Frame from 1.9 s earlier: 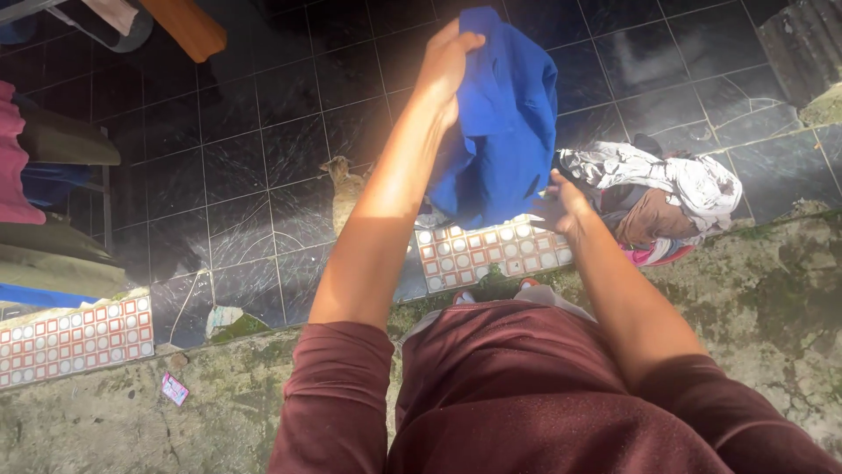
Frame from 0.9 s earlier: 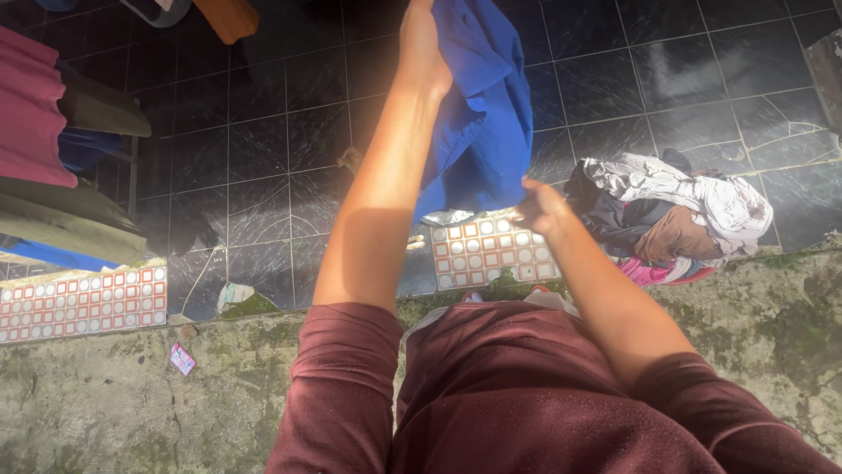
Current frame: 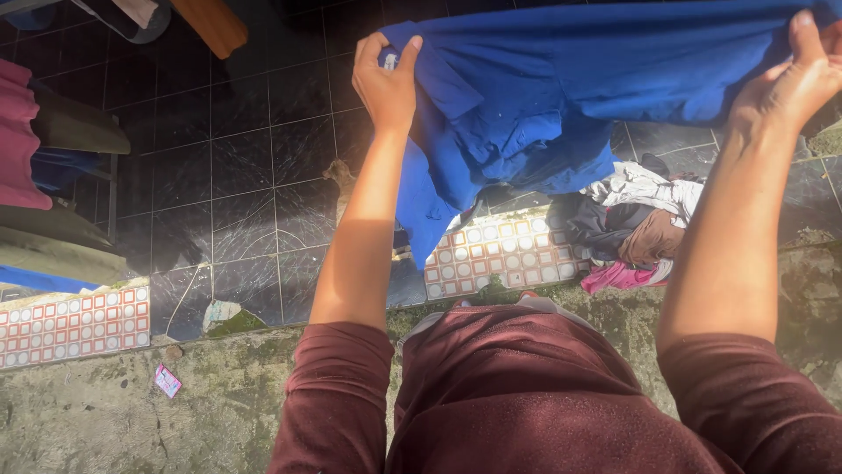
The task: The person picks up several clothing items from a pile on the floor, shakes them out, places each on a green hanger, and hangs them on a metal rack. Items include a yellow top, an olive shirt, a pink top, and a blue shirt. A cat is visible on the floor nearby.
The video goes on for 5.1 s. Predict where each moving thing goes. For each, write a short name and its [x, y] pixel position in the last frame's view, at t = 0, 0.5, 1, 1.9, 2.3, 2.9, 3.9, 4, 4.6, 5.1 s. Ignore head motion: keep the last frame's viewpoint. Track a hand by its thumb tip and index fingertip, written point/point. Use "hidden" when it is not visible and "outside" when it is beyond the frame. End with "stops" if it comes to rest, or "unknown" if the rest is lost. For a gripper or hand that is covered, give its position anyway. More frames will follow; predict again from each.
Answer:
blue button-up shirt: [526, 105] [520, 97] [501, 117] [532, 148] [514, 126] [547, 104] [552, 202] [544, 205] [538, 181] [513, 167]
left hand: [418, 41]/[400, 52] [428, 26]/outside [494, 67]/[471, 20] [469, 134]/[465, 142] [424, 95]/[417, 95] [380, 54]/[372, 81] [544, 132]/[534, 90] [541, 126]/[535, 104] [510, 94]/[514, 90] [476, 86]/[463, 81]
right hand: [799, 16]/[836, 4] [719, 38]/outside [461, 158]/[494, 114] [561, 51]/[571, 31] [629, 26]/[670, 43] [696, 12]/[705, 25] [544, 114]/[531, 115] [540, 118]/[531, 110] [529, 93]/[532, 87] [529, 96]/[540, 109]

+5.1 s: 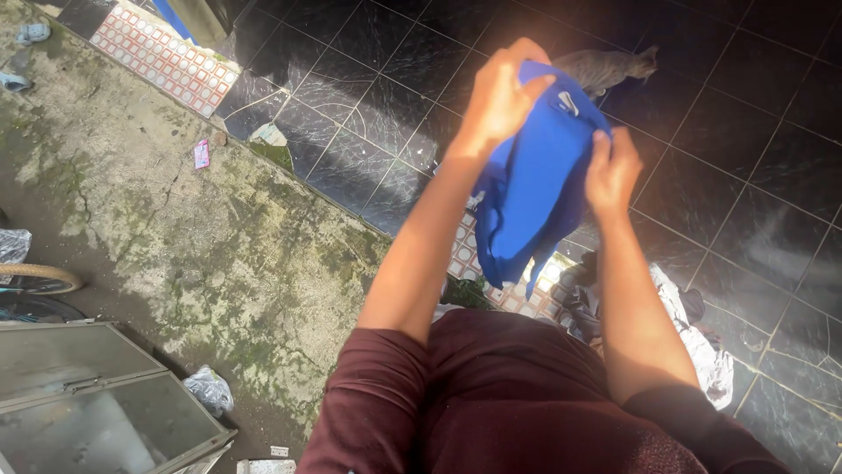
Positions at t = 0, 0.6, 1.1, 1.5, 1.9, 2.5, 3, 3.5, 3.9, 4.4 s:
blue button-up shirt: [537, 178] [553, 149] [547, 104] outside outside outside outside outside [505, 23] [546, 31]
left hand: [552, 82]/[546, 69] [494, 58]/[499, 23] outside outside outside outside outside outside outside outside
right hand: [602, 133]/[604, 152] [674, 70]/[670, 72] outside/[710, 14] outside outside outside outside outside outside outside

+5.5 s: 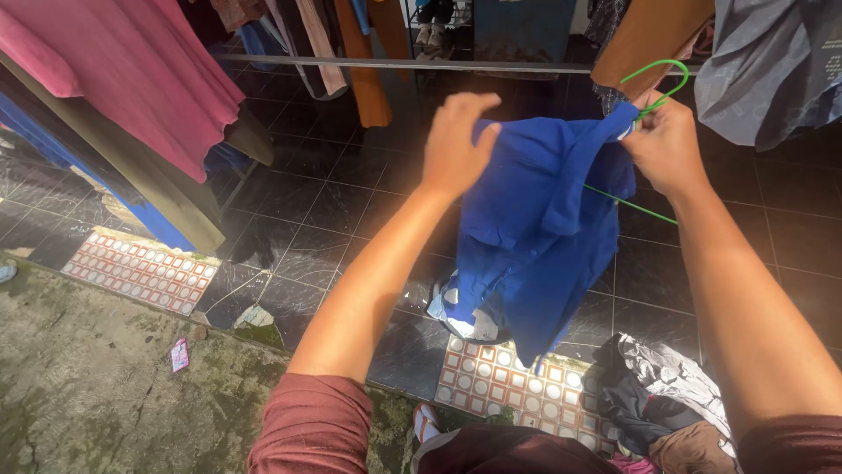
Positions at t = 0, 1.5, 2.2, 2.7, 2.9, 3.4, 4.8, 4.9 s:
blue button-up shirt: [537, 230] [457, 208] [450, 181] [459, 178] [477, 186] [491, 235] [503, 222] [495, 220]
green wire hanger: [621, 165] [544, 140] [476, 90] [473, 94] [482, 105] [503, 166] [522, 146] [509, 145]
left hand: [504, 130]/[507, 111] [467, 86]/[496, 85] [420, 59]/[435, 47] [421, 66]/[436, 58] [430, 79]/[442, 75] [469, 119]/[475, 126] [458, 134]/[467, 107] [473, 132]/[486, 115]
right hand: [607, 125]/[629, 125] [534, 183]/[537, 190] [523, 178]/[519, 188] [561, 154]/[593, 134] [573, 157]/[602, 115] [519, 62]/[524, 103] [538, 71]/[527, 92] [524, 86]/[516, 96]

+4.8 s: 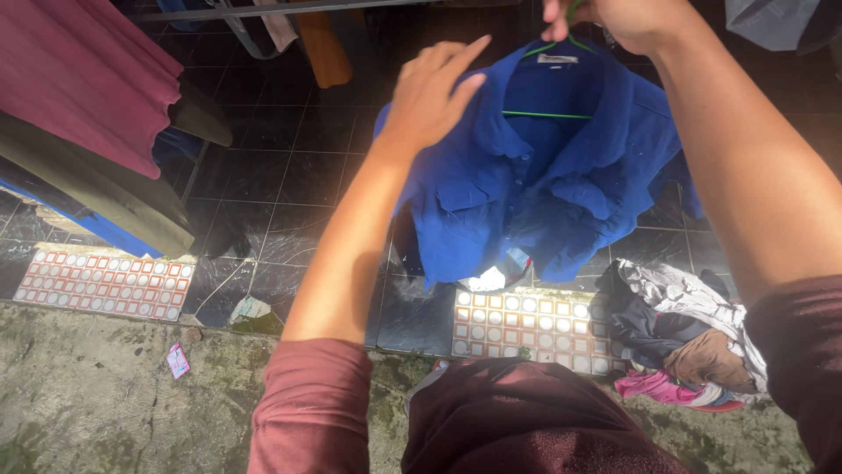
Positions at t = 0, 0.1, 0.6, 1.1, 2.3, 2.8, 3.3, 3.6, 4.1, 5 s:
blue button-up shirt: [533, 171] [523, 170] [454, 132] [391, 146] [80, 111] outside outside outside outside [10, 79]
green wire hanger: [553, 82] [539, 82] [452, 50] [389, 60] outside outside outside hidden hidden hidden
left hand: [475, 77]/[480, 43] [490, 73]/[502, 49] [398, 27]/[403, 9] [330, 46]/[331, 30] outside outside outside outside outside [287, 258]/[309, 255]
right hand: outside/[553, 14] [552, 7]/[540, 21] [567, 99]/[571, 83] [506, 88]/[491, 48] outside outside outside outside outside [262, 272]/[276, 258]

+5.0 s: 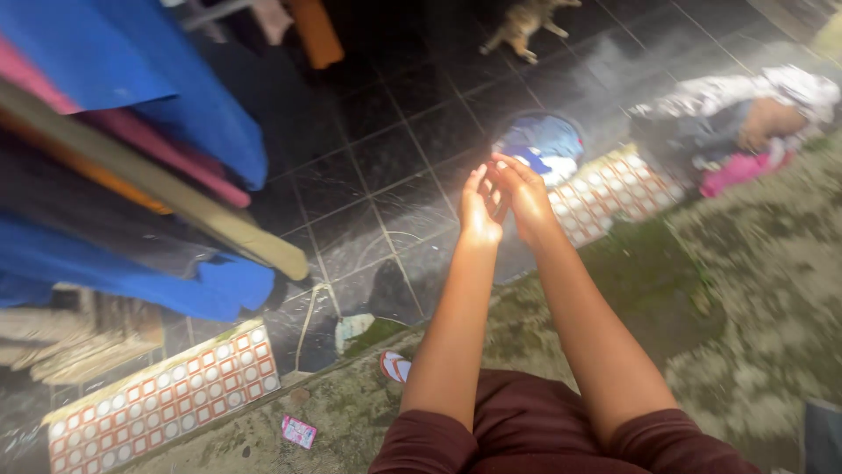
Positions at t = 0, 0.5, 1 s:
left hand: [479, 166]/[483, 164] [647, 212]/[653, 215] [751, 163]/[755, 170]
right hand: [498, 165]/[493, 153] [713, 215]/[706, 205] [834, 172]/[828, 169]

